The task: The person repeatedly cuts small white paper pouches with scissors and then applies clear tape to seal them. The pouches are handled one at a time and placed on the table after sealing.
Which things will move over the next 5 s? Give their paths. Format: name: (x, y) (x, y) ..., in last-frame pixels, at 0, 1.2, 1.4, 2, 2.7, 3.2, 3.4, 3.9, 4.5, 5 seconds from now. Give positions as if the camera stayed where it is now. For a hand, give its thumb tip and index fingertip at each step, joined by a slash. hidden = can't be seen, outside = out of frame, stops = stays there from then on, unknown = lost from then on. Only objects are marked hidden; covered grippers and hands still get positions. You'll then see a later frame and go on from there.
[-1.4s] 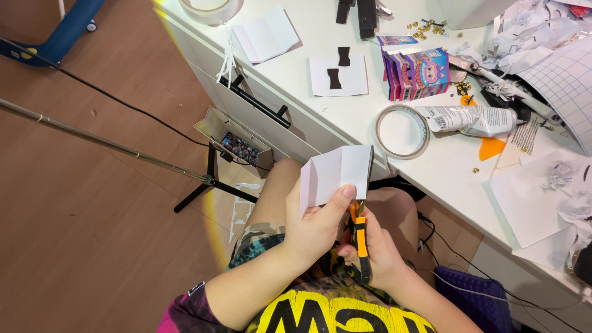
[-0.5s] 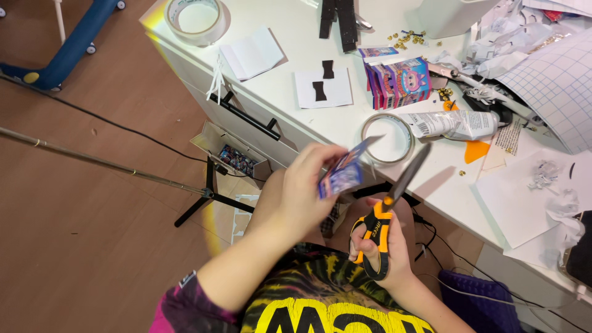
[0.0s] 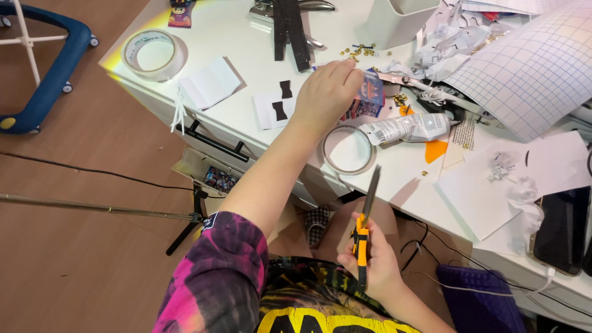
orange and black scissors: (363, 227) (318, 231) (318, 228) (326, 225) (382, 199) (442, 151) (436, 148) stops
narrow tape roll: (349, 149) (349, 149) (349, 149) (349, 149) (349, 149) (349, 149) (346, 155) (373, 209) (390, 193) (396, 201)
thin white tape trimming: hidden (274, 218) (216, 190) hidden hidden hidden hidden hidden hidden hidden
left hand: (345, 80)/(352, 79) (265, 221)/(269, 226) (205, 196)/(210, 187) (165, 98)/(173, 105) (202, 126)/(195, 114) (344, 178)/(339, 182) (339, 188)/(346, 185) (332, 204)/(331, 191) (332, 217)/(321, 222) (243, 94)/(229, 80)
right hand: (338, 255)/(353, 215) (320, 259)/(329, 215) (319, 263)/(330, 213) (319, 263)/(335, 211) (376, 239)/(399, 185) (447, 192)/(457, 164) (446, 188)/(449, 160) (361, 287)/(356, 206) (354, 211)/(355, 199) (349, 218)/(357, 210)

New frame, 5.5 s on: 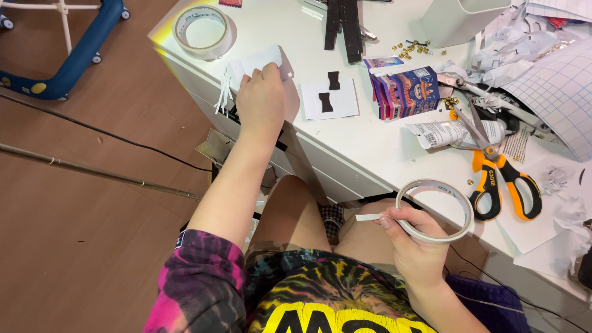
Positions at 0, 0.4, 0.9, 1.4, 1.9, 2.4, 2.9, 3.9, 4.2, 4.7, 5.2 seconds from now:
narrow tape roll: (434, 211) (439, 213) (450, 214) (475, 209) (463, 207) (471, 215) (474, 220) (474, 206) (463, 200) (462, 198) (469, 198)
dark blue printed paper pouch: (259, 65) (259, 55) (245, 40) (398, 221) (399, 235) (401, 239) (399, 241) (389, 235) (389, 233) (387, 232) (387, 237)
left hand: (262, 83)/(272, 83) (270, 75)/(271, 81) (223, 57)/(234, 65) (366, 206)/(364, 198) (377, 222)/(377, 208) (374, 234)/(375, 221) (369, 230)/(373, 223) (353, 211)/(348, 221) (349, 207)/(350, 216) (347, 208)/(348, 217) (347, 212)/(348, 222)
right hand: (384, 221)/(392, 214) (388, 222)/(397, 215) (396, 220)/(405, 217) (416, 214)/(432, 210) (400, 212)/(420, 206) (409, 220)/(425, 216) (405, 224)/(419, 221) (420, 203)/(415, 197) (417, 194)/(416, 192) (411, 194)/(415, 190) (399, 199)/(412, 194)

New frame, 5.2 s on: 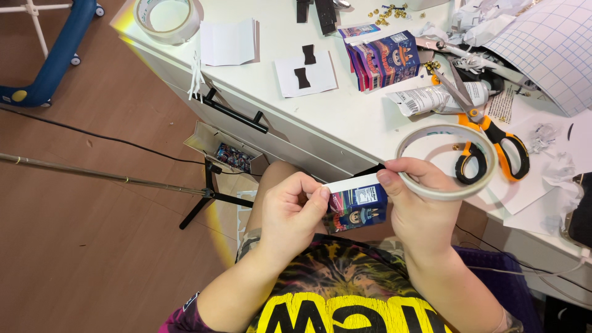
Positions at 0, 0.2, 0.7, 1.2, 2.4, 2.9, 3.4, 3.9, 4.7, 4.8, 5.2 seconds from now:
orange and black scissors: (476, 119) (476, 119) (476, 119) (476, 119) (472, 121) (497, 138) (351, 212) (346, 183) stops
narrow tape roll: (446, 161) (455, 171) (426, 178) (410, 158) (362, 126) stops
dark blue printed paper pouch: (356, 204) (357, 198) (354, 222) (354, 202) (314, 149) (310, 145) (302, 139) (310, 144) stops
left hand: (325, 188)/(327, 197) (312, 188)/(324, 184) (347, 208)/(345, 210) (329, 204)/(341, 188) (314, 163)/(315, 153) (309, 160)/(309, 152) (305, 155)/(303, 144) (305, 159)/(304, 151) (306, 162)/(307, 157) stops
right hand: (377, 169)/(390, 163) (377, 176)/(391, 169) (358, 190)/(367, 184) (369, 173)/(368, 161) (492, 168)/(498, 141) (453, 170)/(509, 136) (364, 246)/(343, 204) (356, 224)/(345, 178) stops

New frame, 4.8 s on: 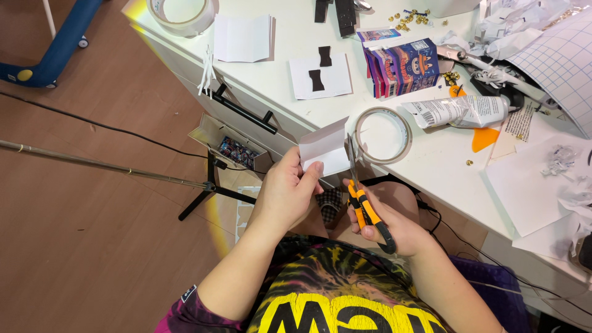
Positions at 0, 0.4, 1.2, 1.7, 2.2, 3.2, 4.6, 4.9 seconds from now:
orange and black scissors: (356, 188) (356, 188) (355, 187) (354, 189) (353, 191) (362, 221) (348, 211) (351, 212)
dark blue printed paper pouch: (324, 148) (325, 149) (323, 148) (322, 148) (318, 153) (365, 116) (323, 166) (324, 166)
left hand: (319, 165)/(319, 161) (318, 166)/(319, 163) (317, 164)/(317, 164) (315, 164)/(316, 161) (310, 165)/(312, 157) (348, 119)/(362, 106) (330, 177)/(327, 163) (333, 178)/(328, 159)
right hand: (359, 230)/(350, 182) (359, 231)/(351, 182) (358, 229)/(350, 184) (357, 229)/(348, 186) (353, 231)/(345, 186) (374, 270)/(348, 212) (348, 273)/(336, 193) (353, 274)/(338, 191)

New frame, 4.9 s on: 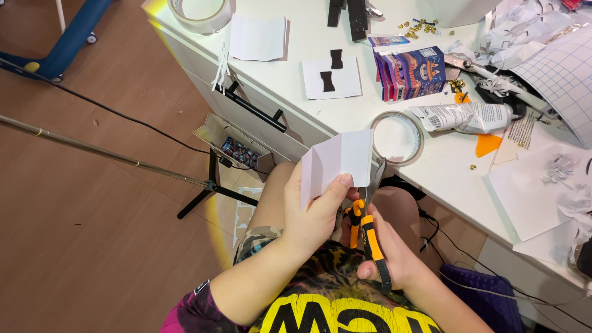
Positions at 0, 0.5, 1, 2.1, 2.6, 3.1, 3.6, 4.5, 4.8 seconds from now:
orange and black scissors: (364, 209) (367, 208) (365, 208) (364, 206) (363, 211) (367, 214) (369, 214) (355, 215) (333, 231)
dark blue printed paper pouch: (337, 165) (340, 166) (340, 165) (338, 170) (335, 171) (341, 188) (343, 189) (361, 170) (436, 78)
left hand: (346, 176)/(340, 158) (350, 178)/(341, 162) (348, 179)/(338, 161) (348, 182)/(340, 162) (348, 182)/(344, 164) (352, 200)/(353, 191) (351, 198)/(343, 173) (363, 159)/(366, 143) (411, 53)/(413, 62)
right hand: (363, 270)/(347, 190) (362, 269)/(347, 193) (355, 264)/(349, 198) (343, 251)/(354, 200) (354, 264)/(348, 205) (351, 258)/(351, 217) (350, 256)/(354, 208) (340, 245)/(345, 250) (333, 270)/(329, 230)

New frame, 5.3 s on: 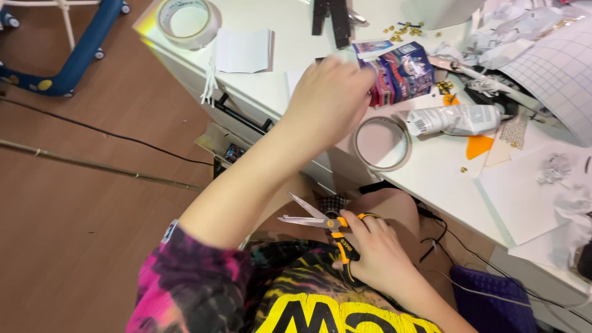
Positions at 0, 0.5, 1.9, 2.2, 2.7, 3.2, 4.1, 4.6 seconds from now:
orange and black scissors: (335, 226) (322, 222) (331, 223) (326, 222) (464, 151) (479, 142) (476, 146) (476, 146)
narrow tape roll: (382, 143) (382, 143) (382, 143) (382, 143) (382, 143) (382, 143) (375, 133) (388, 181)
pink and light blue printed paper pouch: (242, 51) (242, 51) (242, 51) (242, 51) (242, 51) (242, 46) (278, 160) (350, 223)
thin white tape trimming: (301, 219) (293, 220) (210, 69) (212, 76) hidden hidden hidden hidden
left hand: (360, 95)/(361, 87) (289, 225)/(287, 222) (199, 80)/(205, 80) (208, 86)/(207, 75) (228, 88)/(231, 73) (254, 68)/(252, 74) (250, 132)/(257, 133) (316, 210)/(321, 215)
right hand: (333, 267)/(342, 214) (335, 253)/(338, 206) (341, 257)/(345, 212) (340, 255)/(338, 211) (452, 202)/(487, 160) (483, 183)/(499, 153) (386, 144)/(390, 140) (372, 189)/(376, 187)

